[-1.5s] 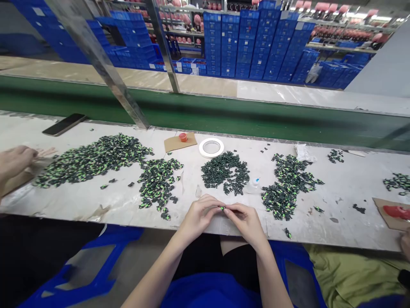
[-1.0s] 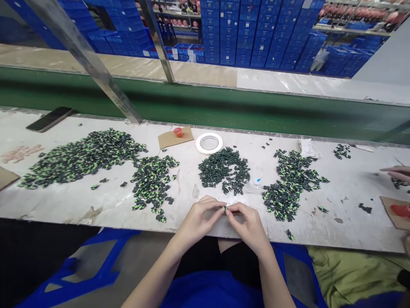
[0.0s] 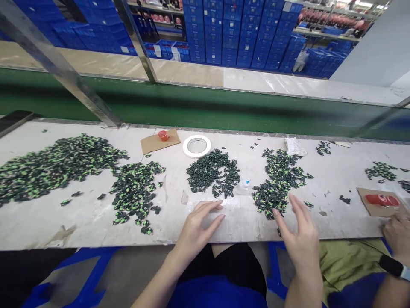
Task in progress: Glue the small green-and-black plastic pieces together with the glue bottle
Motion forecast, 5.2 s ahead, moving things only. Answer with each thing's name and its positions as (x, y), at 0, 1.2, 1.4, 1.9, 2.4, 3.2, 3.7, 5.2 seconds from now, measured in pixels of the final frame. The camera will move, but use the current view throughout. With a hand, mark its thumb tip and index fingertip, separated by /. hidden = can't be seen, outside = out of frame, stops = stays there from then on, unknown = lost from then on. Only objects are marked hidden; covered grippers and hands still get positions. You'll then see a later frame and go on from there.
glue bottle with blue tip: (244, 187) (247, 187) (250, 193) (240, 205) (235, 206) (234, 205) (234, 205) (250, 191)
left hand: (221, 216)/(224, 203) (178, 197)/(182, 200) (207, 204)/(209, 207) (207, 211)/(208, 205) (208, 207)/(209, 207) (208, 207)/(208, 208) (208, 208)/(208, 208) (209, 212)/(213, 208)
right hand: (275, 215)/(281, 200) (239, 192)/(247, 189) (245, 199)/(252, 195) (242, 201)/(241, 204) (232, 202)/(233, 209) (231, 201)/(232, 208) (231, 201)/(232, 208) (238, 199)/(252, 198)

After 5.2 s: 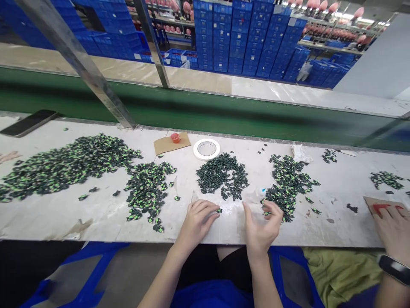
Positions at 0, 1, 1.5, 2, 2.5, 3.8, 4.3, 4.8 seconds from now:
glue bottle with blue tip: (258, 195) (258, 195) (258, 195) (258, 195) (258, 195) (258, 195) (261, 196) (247, 207)
small green-and-black plastic piece: (220, 210) (220, 209) (224, 210) (227, 212) (229, 214) hidden hidden hidden
small green-and-black plastic piece: hidden hidden hidden hidden hidden hidden (194, 200) (216, 208)
left hand: (218, 214)/(221, 209) (217, 211)/(220, 208) (221, 212)/(227, 208) (226, 213)/(230, 210) (228, 216)/(232, 213) (175, 198)/(181, 193) (192, 199)/(197, 201) (213, 207)/(215, 206)
right hand: (247, 201)/(260, 201) (233, 207)/(230, 207) (228, 210)/(224, 208) (231, 213)/(226, 213) (233, 217)/(229, 216) (274, 204)/(288, 196) (252, 198)/(260, 195) (247, 207)/(246, 206)

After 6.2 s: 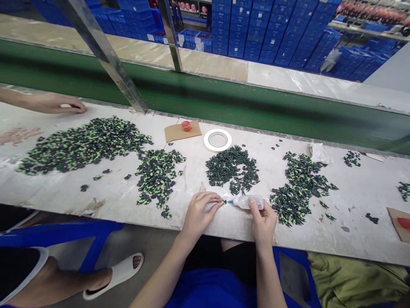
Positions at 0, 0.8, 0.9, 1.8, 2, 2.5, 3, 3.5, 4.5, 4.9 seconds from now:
glue bottle with blue tip: (248, 202) (248, 202) (248, 202) (270, 195) stops
small green-and-black plastic piece: (224, 202) (225, 202) (224, 202) (214, 185) (217, 189) (217, 200) (217, 200) (223, 205) (232, 213) (228, 208)
tiny dark plastic piece: hidden hidden hidden hidden hidden (232, 196) (228, 199) (227, 205) (234, 213) (229, 225)
left hand: (221, 201)/(222, 201) (221, 201)/(222, 201) (221, 201)/(222, 201) (212, 186)/(214, 185) (214, 190)/(217, 190) (212, 200)/(216, 200) (216, 201)/(218, 198) (221, 205)/(225, 206) (229, 214)/(234, 212) (225, 211)/(228, 209)
right hand: (250, 199)/(249, 207) (250, 199)/(249, 208) (251, 199)/(250, 209) (261, 193)/(277, 190) (261, 194)/(279, 190) (234, 196)/(231, 195) (228, 201)/(229, 200) (228, 207)/(226, 204) (236, 218)/(237, 205) (240, 215)/(241, 206)

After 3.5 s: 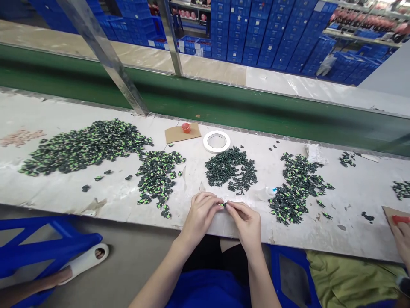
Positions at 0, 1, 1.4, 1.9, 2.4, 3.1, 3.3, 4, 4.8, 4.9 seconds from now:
small green-and-black plastic piece: (222, 204) (231, 211) (226, 207) (218, 205) (217, 207) (220, 212) (221, 213) (232, 216) (235, 220) (235, 222)
tiny dark plastic piece: (225, 204) (232, 211) (228, 223) (228, 221) (224, 219) (222, 212) (222, 213) (233, 216) (236, 220) (237, 222)
left hand: (220, 204)/(224, 205) (228, 212)/(233, 210) (224, 209)/(227, 207) (214, 205)/(218, 203) (214, 206)/(217, 205) (217, 211)/(221, 210) (218, 212)/(223, 211) (229, 217)/(233, 215) (232, 222)/(235, 218) (231, 223)/(235, 218)
right hand: (227, 206)/(225, 203) (235, 217)/(236, 203) (239, 214)/(240, 205) (225, 219)/(230, 221) (226, 218)/(227, 216) (225, 212)/(223, 213) (225, 213)/(223, 214) (234, 221)/(237, 204) (237, 225)/(240, 211) (238, 228)/(239, 213)

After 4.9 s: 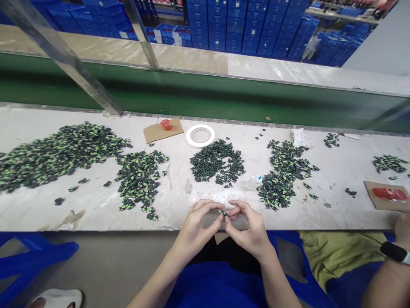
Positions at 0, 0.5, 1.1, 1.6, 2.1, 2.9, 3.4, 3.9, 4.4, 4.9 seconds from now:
glue bottle with blue tip: (255, 181) (255, 181) (255, 181) (254, 184) (259, 217) (246, 203) (247, 206) (247, 203) (250, 210) (248, 206)
crumpled white tissue: (300, 138) (300, 138) (300, 138) (301, 137) (272, 197) (264, 199) (265, 206) (269, 206) (271, 209) (269, 212)
small green-and-black plastic piece: (224, 213) (238, 215) hidden hidden hidden hidden hidden hidden hidden hidden
tiny dark plastic piece: (225, 213) (240, 216) hidden hidden hidden hidden hidden hidden hidden hidden
left hand: (221, 215)/(225, 209) (234, 217)/(237, 206) (237, 190)/(242, 182) (258, 191)/(256, 183) (260, 231)/(268, 213) (240, 212)/(243, 197) (240, 211)/(250, 206) (241, 210)/(244, 196) (249, 216)/(252, 211) (248, 216)/(251, 200)
right hand: (228, 218)/(227, 204) (241, 220)/(241, 209) (318, 155)/(318, 149) (302, 139)/(304, 135) (280, 206)/(273, 193) (266, 208)/(258, 207) (269, 201)/(267, 186) (266, 196)/(266, 190) (278, 198)/(266, 189) (268, 200)/(267, 192)

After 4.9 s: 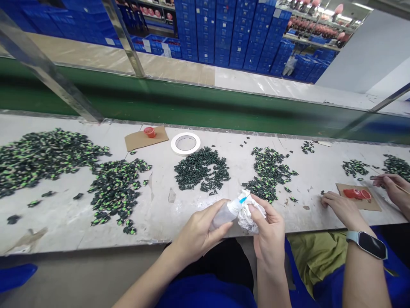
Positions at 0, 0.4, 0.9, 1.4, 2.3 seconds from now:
glue bottle with blue tip: (229, 210) (227, 206) (220, 207) (219, 206) (227, 200)
crumpled white tissue: (249, 215) (247, 215) (235, 218) (234, 218) (237, 218)
left hand: (230, 220)/(233, 205) (227, 215)/(227, 197) (216, 206)/(215, 208) (210, 209)/(212, 206) (213, 201)/(216, 198)
right hand: (248, 203)/(247, 195) (245, 203)/(246, 197) (235, 207)/(235, 204) (232, 212)/(234, 209) (237, 209)/(239, 205)

